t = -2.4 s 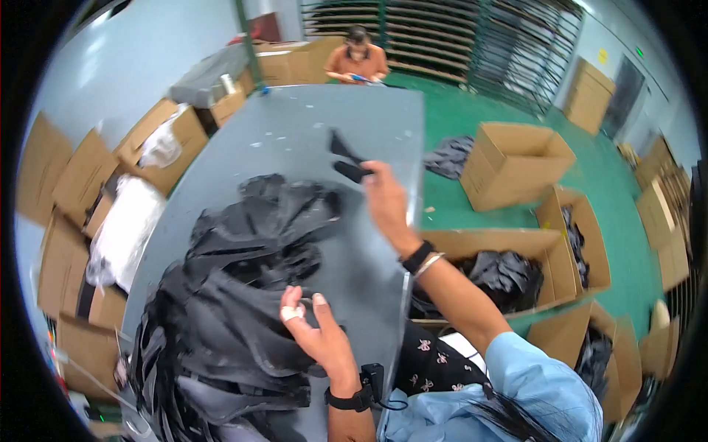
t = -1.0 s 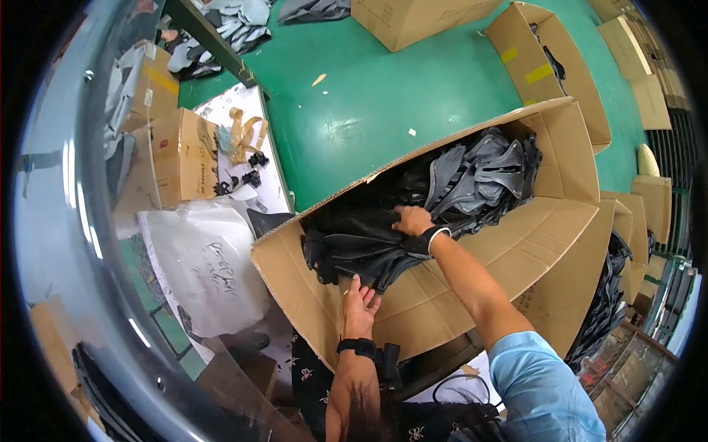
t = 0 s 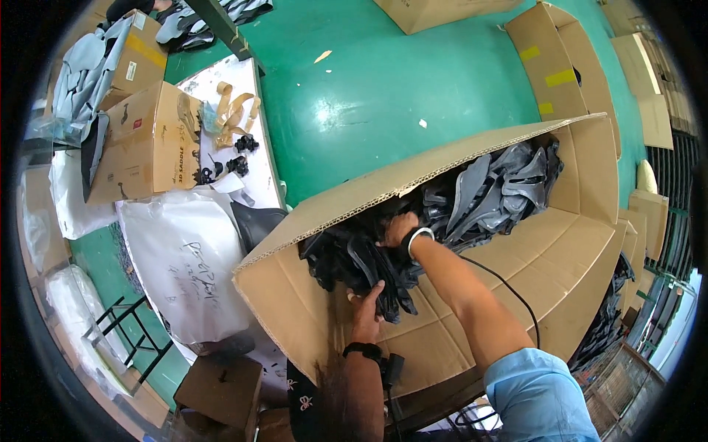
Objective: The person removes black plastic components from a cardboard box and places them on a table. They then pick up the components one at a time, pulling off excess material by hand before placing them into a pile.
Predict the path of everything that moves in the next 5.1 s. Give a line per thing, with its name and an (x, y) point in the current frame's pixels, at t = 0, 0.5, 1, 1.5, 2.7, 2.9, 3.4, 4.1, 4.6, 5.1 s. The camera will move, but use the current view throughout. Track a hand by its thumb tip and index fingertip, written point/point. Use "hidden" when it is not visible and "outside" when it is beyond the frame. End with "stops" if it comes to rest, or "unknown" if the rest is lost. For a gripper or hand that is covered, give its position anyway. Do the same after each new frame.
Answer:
bundle of black plastic pieces: (360, 263) (367, 262) (478, 411) hidden hidden hidden hidden hidden hidden hidden
left hand: (384, 289)/(358, 288) (398, 271)/(395, 265) (472, 408)/(457, 377) unknown
right hand: (379, 245)/(384, 221) (395, 262)/(387, 229) (492, 380)/(537, 321) unknown

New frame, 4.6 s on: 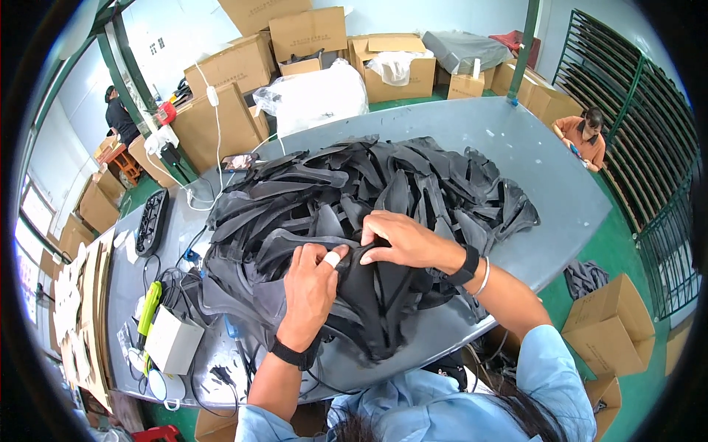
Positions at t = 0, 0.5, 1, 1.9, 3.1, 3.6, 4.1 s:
sheet of joined black saddle-shaped pieces: (365, 293) (353, 296) (388, 273) (378, 267) (388, 277) (369, 285) (403, 283)
left hand: (332, 271)/(339, 248) (282, 249)/(279, 229) (333, 279)/(318, 267) (276, 229)/(273, 223) (359, 305)/(302, 251) (312, 298)/(308, 277) (325, 290)/(320, 273)
right hand: (366, 263)/(375, 243) (404, 305)/(413, 290) (445, 229)/(449, 222) (492, 304)/(497, 305) (447, 252)/(437, 226) (435, 268)/(438, 250) (477, 260)/(480, 252)

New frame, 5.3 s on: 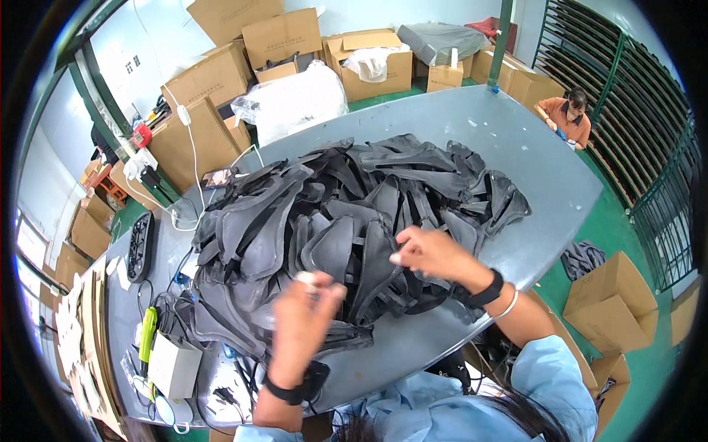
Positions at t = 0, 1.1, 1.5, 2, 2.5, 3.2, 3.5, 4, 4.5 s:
large bundle of black plastic pieces: hidden hidden hidden hidden (531, 376) (531, 376) (531, 376) (526, 377) (514, 380)
black plastic saddle-shaped piece: (326, 252) (191, 218) (246, 230) (246, 230) hidden hidden hidden hidden hidden
pair of black saddle-shaped pieces: (376, 260) (397, 155) (413, 166) (413, 166) hidden hidden hidden hidden hidden
pair of black saddle-shaped pieces: hidden (447, 256) (447, 256) (448, 253) (422, 247) hidden hidden hidden hidden
black plastic saddle-shaped piece: (326, 337) (326, 337) (330, 344) (281, 323) hidden hidden hidden hidden hidden
left hand: (335, 293)/(326, 285) (215, 267)/(187, 229) (337, 332)/(329, 313) (249, 315)/(242, 300) (256, 277)/(264, 251) (546, 334)/(544, 337) (518, 341)/(516, 344) (505, 350)/(502, 355) (500, 372)/(490, 378)
right hand: (396, 256)/(403, 249) (458, 186)/(452, 182) (475, 235)/(482, 226) (467, 295)/(470, 292) (439, 291)/(438, 273) (537, 390)/(533, 391) (504, 354)/(504, 351) (513, 366)/(528, 360) (512, 359)/(522, 354)

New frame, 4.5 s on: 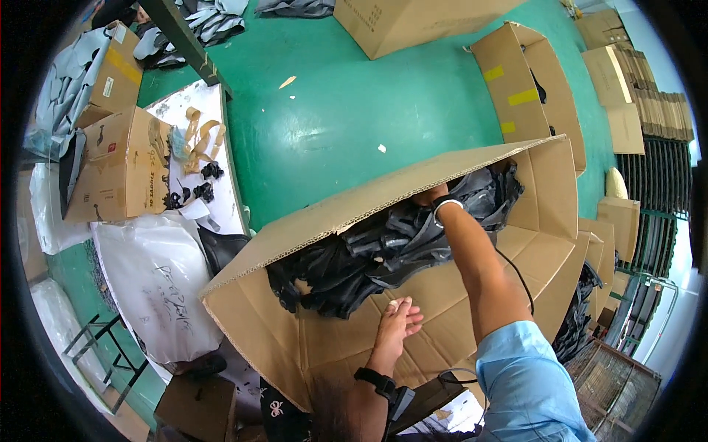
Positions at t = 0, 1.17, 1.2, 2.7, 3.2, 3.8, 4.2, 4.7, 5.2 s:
large bundle of black plastic pieces: (437, 227) (450, 229) (446, 230) (430, 268) (463, 375) hidden hidden outside outside
left hand: (410, 298)/(411, 301) (427, 281)/(441, 291) (426, 282)/(440, 291) (438, 311)/(456, 300) (454, 431)/(457, 395) unknown
right hand: (398, 195)/(401, 168) (413, 205)/(407, 188) (410, 204)/(405, 187) (467, 298)/(469, 276) (502, 419)/(545, 397) unknown

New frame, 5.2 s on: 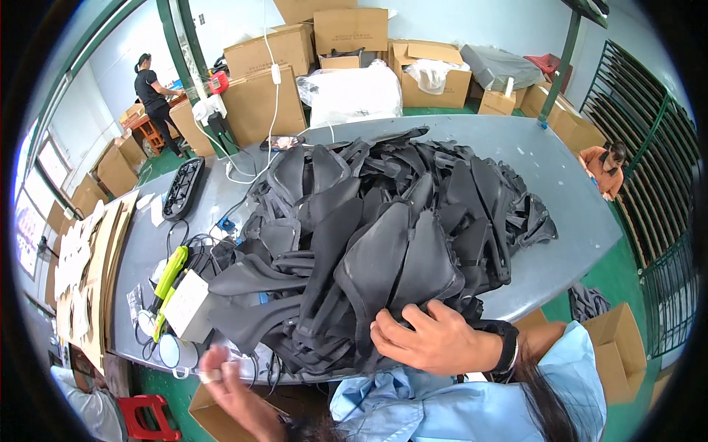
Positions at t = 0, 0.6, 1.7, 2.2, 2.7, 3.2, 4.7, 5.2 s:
large bundle of black plastic pieces: (354, 287) (378, 303) stops
black plastic trim scrap: hidden (491, 116) (667, 287) (475, 45) hidden hidden hidden hidden
pair of black saddle-shaped pieces: (330, 260) (357, 240) (341, 251) (333, 257) (314, 252) (308, 283) (165, 301) hidden
left hand: (228, 363)/(213, 351) (315, 299)/(313, 283) (317, 280)/(314, 263) (298, 311)/(296, 288) (310, 262)/(290, 234) (344, 284)/(308, 262) (114, 316)/(113, 307) (259, 298)/(256, 285)
right hand: (403, 337)/(383, 326) (515, 135)/(525, 126) (686, 248)/(689, 249) (497, 72)/(491, 64) (350, 266)/(343, 211) (324, 295)/(329, 249) (295, 288)/(284, 266) (293, 295)/(274, 267)

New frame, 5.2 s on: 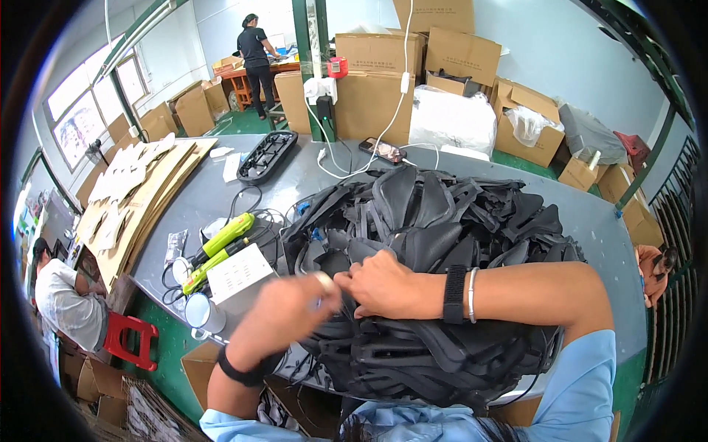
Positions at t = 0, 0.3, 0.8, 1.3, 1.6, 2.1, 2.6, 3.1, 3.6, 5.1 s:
black plastic saddle-shaped piece: (426, 331) (432, 333) (432, 318) (440, 315) (506, 265) (539, 162) hidden hidden hidden hidden
black plastic saddle-shaped piece: hidden hidden hidden hidden hidden (459, 349) (468, 343) (470, 327) (555, 160) hidden
black plastic saddle-shaped piece: hidden hidden hidden hidden hidden hidden hidden hidden (453, 336) (497, 340)
left hand: (332, 308)/(333, 294) (408, 371)/(416, 332) (437, 373)/(451, 331) (419, 358)/(390, 310) (392, 329)/(389, 305) (377, 321)/(397, 291) (372, 290)/(365, 268) (397, 290)/(383, 267) (369, 347)/(355, 326) (398, 373)/(390, 344)
right hand: (359, 312)/(352, 280) (355, 298)/(359, 290) (354, 305)/(354, 292) (417, 273)/(394, 262) (525, 213)/(517, 183) (544, 205)/(545, 192) (406, 309)/(399, 266) (414, 279)/(404, 265) (549, 132)/(551, 103) (508, 301)/(500, 279)

